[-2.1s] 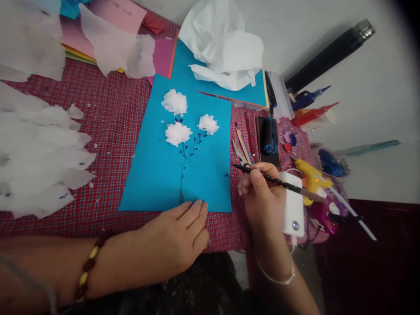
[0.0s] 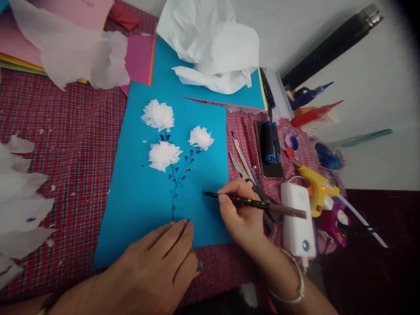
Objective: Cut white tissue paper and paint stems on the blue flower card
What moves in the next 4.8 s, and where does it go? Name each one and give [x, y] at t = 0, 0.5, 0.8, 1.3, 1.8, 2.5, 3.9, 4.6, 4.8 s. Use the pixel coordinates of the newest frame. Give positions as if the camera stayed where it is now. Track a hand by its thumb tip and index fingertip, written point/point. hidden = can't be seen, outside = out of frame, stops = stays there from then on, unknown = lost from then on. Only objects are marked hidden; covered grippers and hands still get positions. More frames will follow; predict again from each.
black and brown brush pen: [256, 204] [256, 205] [261, 201] [264, 202] [261, 202] [264, 202] [276, 210] [264, 226] [262, 226]
left hand: [210, 266]/[206, 256] [208, 267]/[205, 256] [208, 268]/[205, 256] [203, 270]/[204, 258] [195, 269]/[203, 258] [203, 271]/[204, 257] [199, 270]/[202, 258] [203, 266]/[206, 255] [202, 265]/[202, 256]
right hand: [235, 194]/[234, 198] [235, 196]/[233, 201] [240, 189]/[239, 193] [241, 190]/[240, 194] [239, 192]/[238, 194] [241, 192]/[241, 196] [261, 200]/[260, 200] [238, 209]/[240, 213] [239, 209]/[240, 213]

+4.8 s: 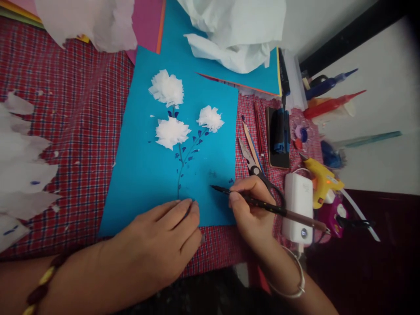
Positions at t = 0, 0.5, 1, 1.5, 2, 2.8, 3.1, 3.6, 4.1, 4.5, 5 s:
black and brown brush pen: [269, 207] [268, 207] [268, 209] [269, 208] [269, 207] [273, 208] [273, 208] [277, 206] [285, 211] [270, 235] [268, 232]
left hand: [208, 239]/[207, 233] [208, 239]/[208, 231] [207, 243]/[208, 233] [202, 243]/[207, 232] [205, 243]/[209, 231] [207, 242]/[210, 232] [209, 241]/[210, 232] [205, 242]/[208, 232] [203, 240]/[208, 230] [209, 265]/[210, 255] [209, 260]/[210, 253]
right hand: [246, 191]/[247, 195] [245, 191]/[246, 194] [243, 193]/[245, 196] [245, 194]/[246, 198] [247, 191]/[248, 194] [246, 193]/[247, 197] [247, 193]/[247, 198] [253, 191]/[253, 197] [262, 194]/[262, 196] [244, 213]/[243, 217] [242, 209]/[242, 211]

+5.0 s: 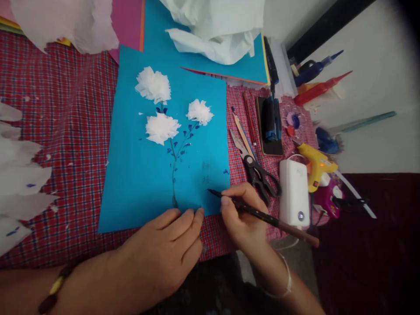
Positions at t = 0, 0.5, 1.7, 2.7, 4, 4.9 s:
black and brown brush pen: [262, 216] [260, 214] [264, 216] [281, 224] [253, 239] [289, 261]
blue card with white flowers: [167, 143] [167, 143] [167, 143] [167, 143] [167, 143] [155, 160]
small translucent pen cap: hidden hidden hidden [197, 224] [208, 257] [229, 204]
left hand: [208, 247]/[209, 242] [204, 250]/[209, 241] [210, 247]/[208, 241] [218, 226]/[209, 224] [234, 266]/[207, 246] [118, 133]/[121, 130]
right hand: [237, 198]/[237, 199] [237, 196]/[237, 197] [239, 199]/[239, 203] [269, 219]/[260, 220] [246, 237]/[247, 250] [311, 213]/[286, 199]

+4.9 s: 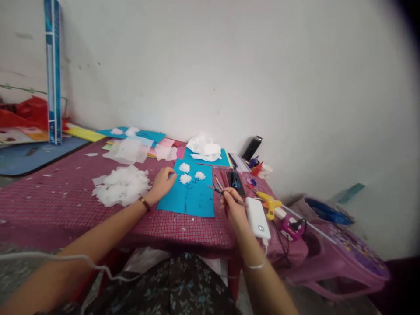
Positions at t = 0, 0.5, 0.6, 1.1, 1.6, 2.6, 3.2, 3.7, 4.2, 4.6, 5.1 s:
black and brown brush pen: [228, 196] [224, 180] [223, 178] [221, 169] [221, 176] hidden hidden hidden hidden hidden hidden
blue card with white flowers: [189, 186] [196, 183] [197, 182] [185, 183] [186, 187] [182, 186] stops
thin blue paintbrush: hidden hidden hidden hidden hidden hidden hidden [221, 176] [223, 180] [216, 171] [210, 172]
black-handled scissors: [220, 191] [220, 191] [220, 191] [220, 191] [221, 194] [212, 196] stops
left hand: [187, 171]/[186, 171] [192, 169]/[187, 162] [193, 171]/[189, 164] [181, 172]/[181, 162] [182, 176]/[186, 167] [182, 175]/[184, 175] [182, 176]/[184, 174] [183, 175]/[184, 174] [183, 176]/[184, 174] [181, 161]/[180, 171] [182, 162]/[183, 170]
right hand: [237, 188]/[234, 190] [236, 182]/[237, 176] [236, 181]/[235, 175] [232, 176]/[234, 171] [243, 205]/[244, 198] [236, 193]/[239, 188] unknown

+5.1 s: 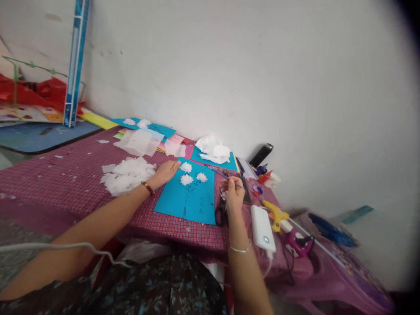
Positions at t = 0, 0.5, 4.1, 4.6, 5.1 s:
right hand: [245, 177]/[243, 179] [255, 176]/[247, 183] [295, 177]/[298, 178] unknown

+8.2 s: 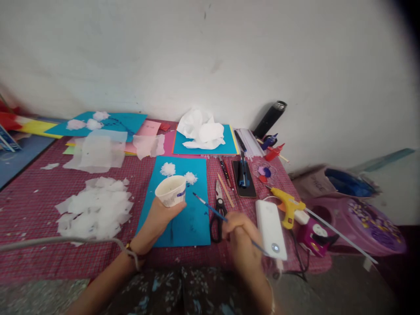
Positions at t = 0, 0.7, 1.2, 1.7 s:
thin blue paintbrush: [229, 222] [227, 208] [220, 225] [217, 208]
white paper cup: [171, 191] [175, 195] [181, 200] [177, 198]
left hand: [200, 199]/[194, 185] [200, 204]/[196, 188] [202, 204]/[193, 187] [202, 205]/[200, 191]
right hand: [248, 222]/[240, 234] [247, 205]/[238, 212] [235, 227]/[227, 241] [244, 205]/[245, 215]

